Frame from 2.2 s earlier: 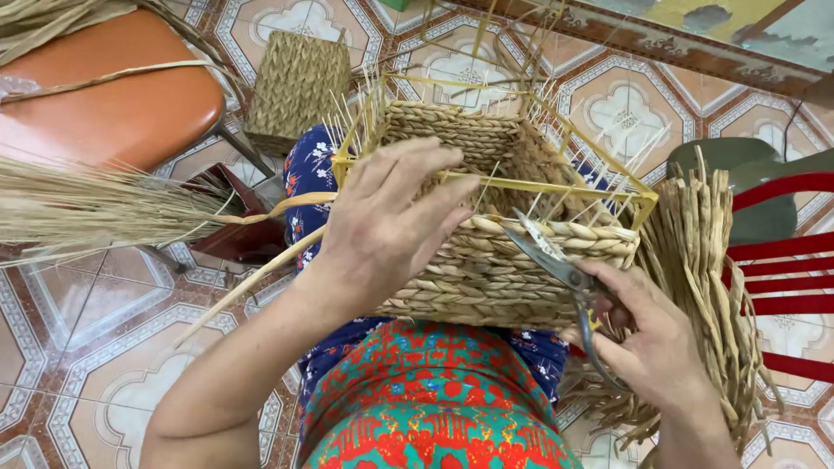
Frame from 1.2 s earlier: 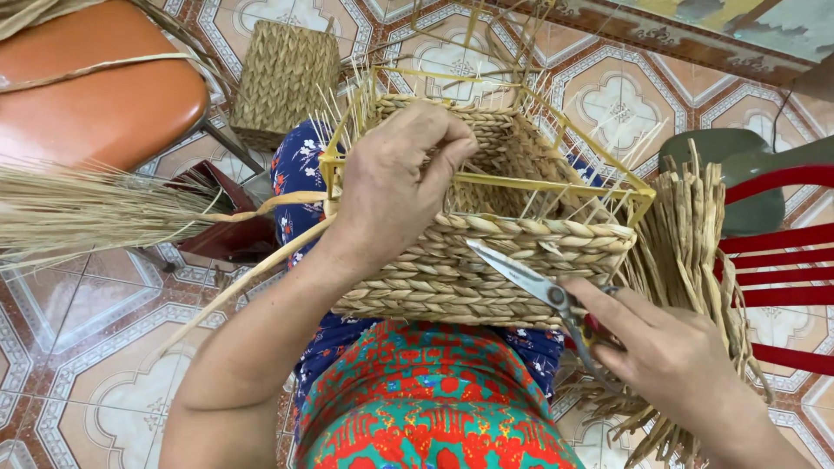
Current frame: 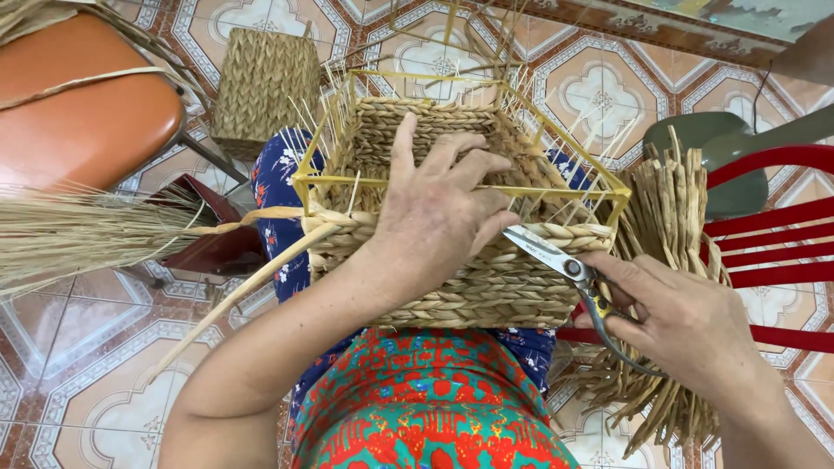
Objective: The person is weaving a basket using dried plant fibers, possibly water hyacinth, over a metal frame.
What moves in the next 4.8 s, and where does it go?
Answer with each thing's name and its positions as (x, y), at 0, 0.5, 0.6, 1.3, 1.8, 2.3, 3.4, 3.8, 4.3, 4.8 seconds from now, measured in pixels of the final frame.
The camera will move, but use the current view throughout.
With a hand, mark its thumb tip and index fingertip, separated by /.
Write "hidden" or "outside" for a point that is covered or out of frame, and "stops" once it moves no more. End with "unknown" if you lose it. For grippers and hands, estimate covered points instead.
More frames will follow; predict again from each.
woven basket on yellow metal frame: (456, 208) (458, 207) (456, 207) (448, 206) (451, 208) (449, 205) (448, 214) (445, 212) (444, 214) (438, 206)
metal scissors: (577, 272) (570, 259) (569, 259) (611, 261) (584, 258) (588, 269) (516, 278) (562, 283) (544, 285) (550, 279)
left hand: (513, 223)/(502, 208) (511, 221)/(510, 210) (509, 218)/(509, 209) (523, 202)/(525, 176) (514, 169)/(507, 167) (286, 189)/(274, 156) (384, 246)/(392, 209) (388, 279)/(420, 239) (395, 280)/(422, 234) (403, 261)/(416, 208)
right hand: (598, 313)/(590, 254) (571, 305)/(576, 237) (576, 301)/(580, 241) (598, 311)/(630, 240) (610, 290)/(601, 242) (575, 312)/(596, 250) (517, 322)/(516, 253) (546, 322)/(563, 259) (531, 332)/(549, 266) (535, 322)/(552, 258)

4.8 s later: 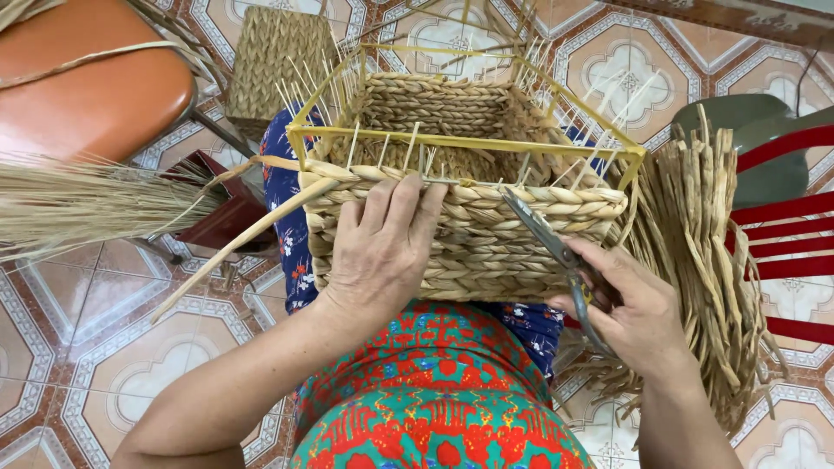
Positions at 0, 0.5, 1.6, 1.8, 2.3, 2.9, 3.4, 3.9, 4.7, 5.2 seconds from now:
woven basket on yellow metal frame: (456, 182) (461, 192) (456, 187) (459, 181) (460, 182) (460, 183) (480, 179) stops
metal scissors: (568, 259) (597, 257) (618, 265) (612, 275) (624, 274) (588, 266) (604, 307) (724, 325) (649, 256) outside
left hand: (418, 234)/(434, 180) (472, 212)/(494, 190) (502, 206)/(498, 200) (496, 192)/(497, 185) (522, 230)/(544, 216) (535, 230)/(545, 218) (531, 368)/(562, 357) (509, 355)/(530, 340) (511, 352)/(533, 336) (555, 357)/(578, 334)
right hand: (551, 303)/(572, 238) (574, 296)/(604, 239) (572, 292)/(597, 249) (578, 303)/(616, 246) (638, 305)/(641, 258) (610, 296)/(591, 246) (577, 323)/(614, 293) (699, 323)/(726, 321) (625, 264)/(646, 257) outside

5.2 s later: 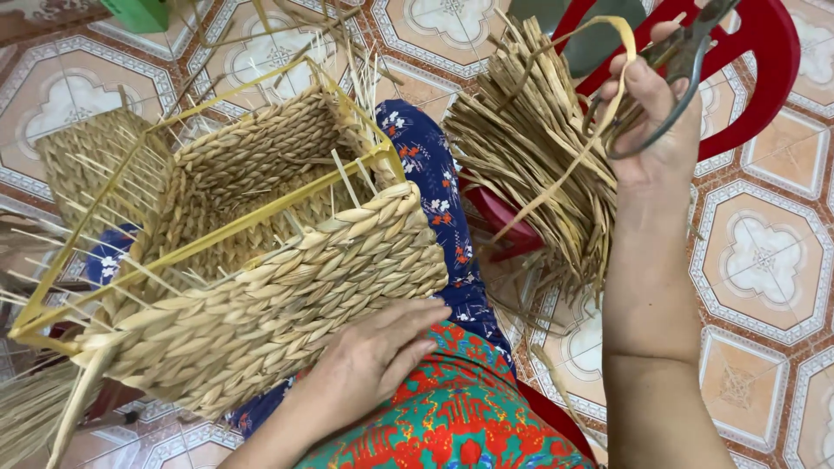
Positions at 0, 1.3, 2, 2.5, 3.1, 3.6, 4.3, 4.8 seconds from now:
metal scissors: (678, 59) (506, 205) (558, 170) (586, 141) (591, 131) (612, 138) (445, 213) (385, 214)
long dried water hyacinth strand: (602, 124) (463, 216) (535, 149) (569, 129) (558, 112) outside outside (118, 294)
left hand: (432, 348)/(443, 313) (467, 222)/(434, 131) (536, 167)/(532, 57) (565, 135)/(573, 40) (570, 125)/(564, 82) outside outside outside
right hand: (633, 69)/(658, 34) (512, 254)/(479, 205) (550, 203)/(535, 173) (571, 164)/(566, 150) (582, 145)/(569, 139) (617, 144)/(589, 140) (483, 268)/(429, 218) (449, 241)/(359, 235)

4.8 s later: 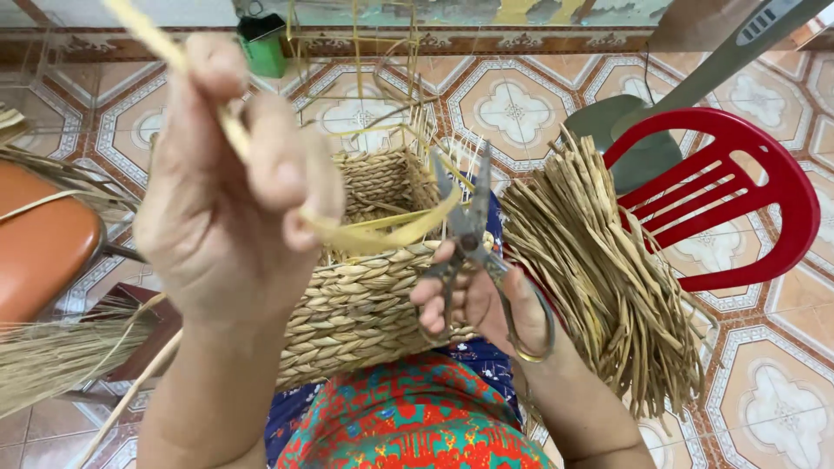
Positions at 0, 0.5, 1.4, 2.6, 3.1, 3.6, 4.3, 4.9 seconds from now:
metal scissors: (472, 244) (496, 235) (573, 284) (544, 285) hidden hidden hidden hidden
long dried water hyacinth strand: (332, 232) (290, 318) (248, 347) (316, 367) (428, 381) (621, 310) (403, 315) (406, 316)
left hand: (170, 91)/(244, 99) (75, 280)/(119, 286) (95, 361)/(94, 404) (100, 390)/(147, 386) (329, 443)/(341, 443) (315, 372)/(316, 334) (312, 322)/(303, 294) (308, 310)/(305, 285)
right hand: (524, 272)/(441, 257) (505, 285)/(468, 233) (566, 296)/(578, 275) (553, 281)/(550, 287) (515, 294)/(487, 297) (601, 248)/(594, 251) (384, 298)/(389, 296) (372, 291)/(369, 276)

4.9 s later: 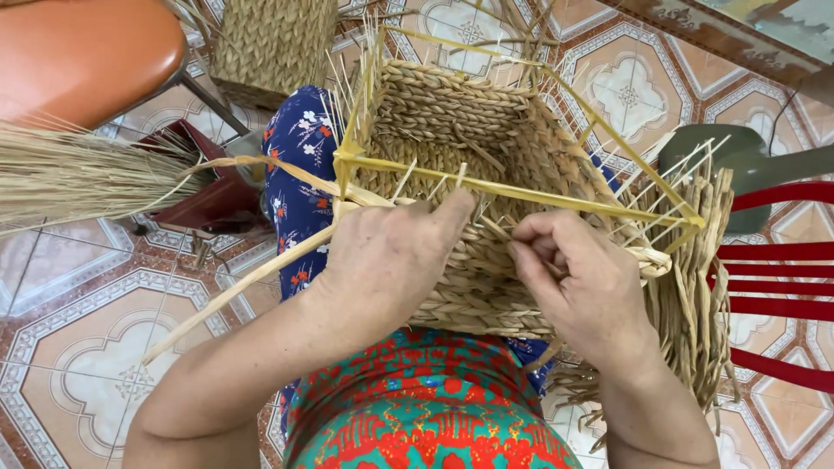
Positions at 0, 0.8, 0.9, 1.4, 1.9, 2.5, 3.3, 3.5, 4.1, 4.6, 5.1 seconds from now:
long dried water hyacinth strand: (554, 293) (550, 292) (560, 287) (532, 333) (672, 206) (588, 447) (548, 323) (593, 115) (574, 19) (533, 35) (507, 42)
left hand: (443, 232)/(455, 206) (449, 243)/(447, 228) (455, 248)/(466, 228) (470, 227)/(477, 211) (458, 239)/(482, 217) (458, 246)/(483, 226) (468, 244)/(483, 228) (470, 238)/(486, 226) (445, 269)/(483, 234) (442, 272)/(481, 229) (451, 269)/(475, 241)
right hand: (516, 246)/(526, 230) (492, 242)/(500, 225) (513, 255)/(520, 236) (531, 339)/(540, 325) (752, 199)/(735, 177) (601, 349)/(624, 344) (580, 190)/(555, 150) (648, 58)/(638, 27) (513, 137)/(506, 132) (490, 153)/(488, 146) (482, 180)/(476, 166)

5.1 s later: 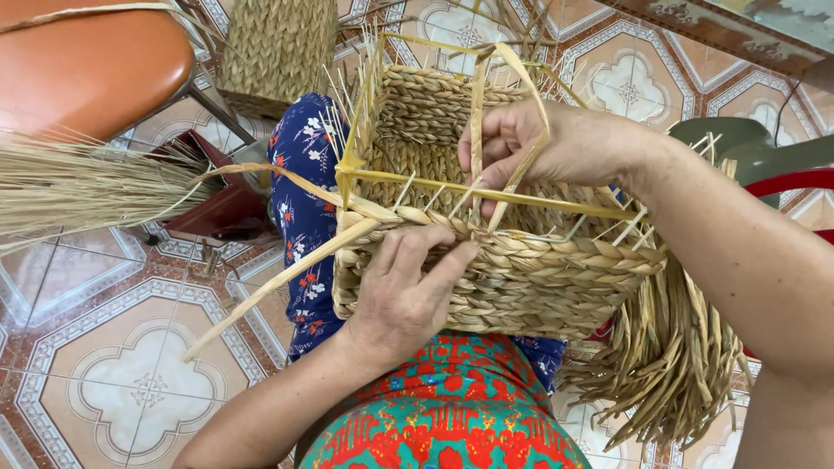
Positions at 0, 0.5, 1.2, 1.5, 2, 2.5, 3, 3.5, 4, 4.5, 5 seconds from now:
long dried water hyacinth strand: (495, 50) (505, 124) (363, 338) (386, 323) (416, 273) (448, 303) (583, 213) (661, 102) (574, 393) (455, 333) (501, 345)
left hand: (449, 270)/(470, 242) (450, 274)/(440, 268) (304, 407)/(301, 401) (366, 346)/(385, 312) (419, 277)/(415, 291) (436, 310)/(429, 305) (440, 234)/(469, 213) (463, 220)/(472, 185) (465, 214)/(468, 191) (462, 217)/(466, 196) (466, 214)/(462, 201)
right hand: (476, 183)/(471, 170) (554, 152)/(542, 119) (492, 217)/(498, 208) (484, 220)/(493, 210) (482, 223)/(492, 223) (440, 283)/(439, 262) (607, 222)/(586, 208) outside/(786, 35) (563, 295)/(573, 268) (511, 203)/(517, 196) (537, 244)/(539, 232)

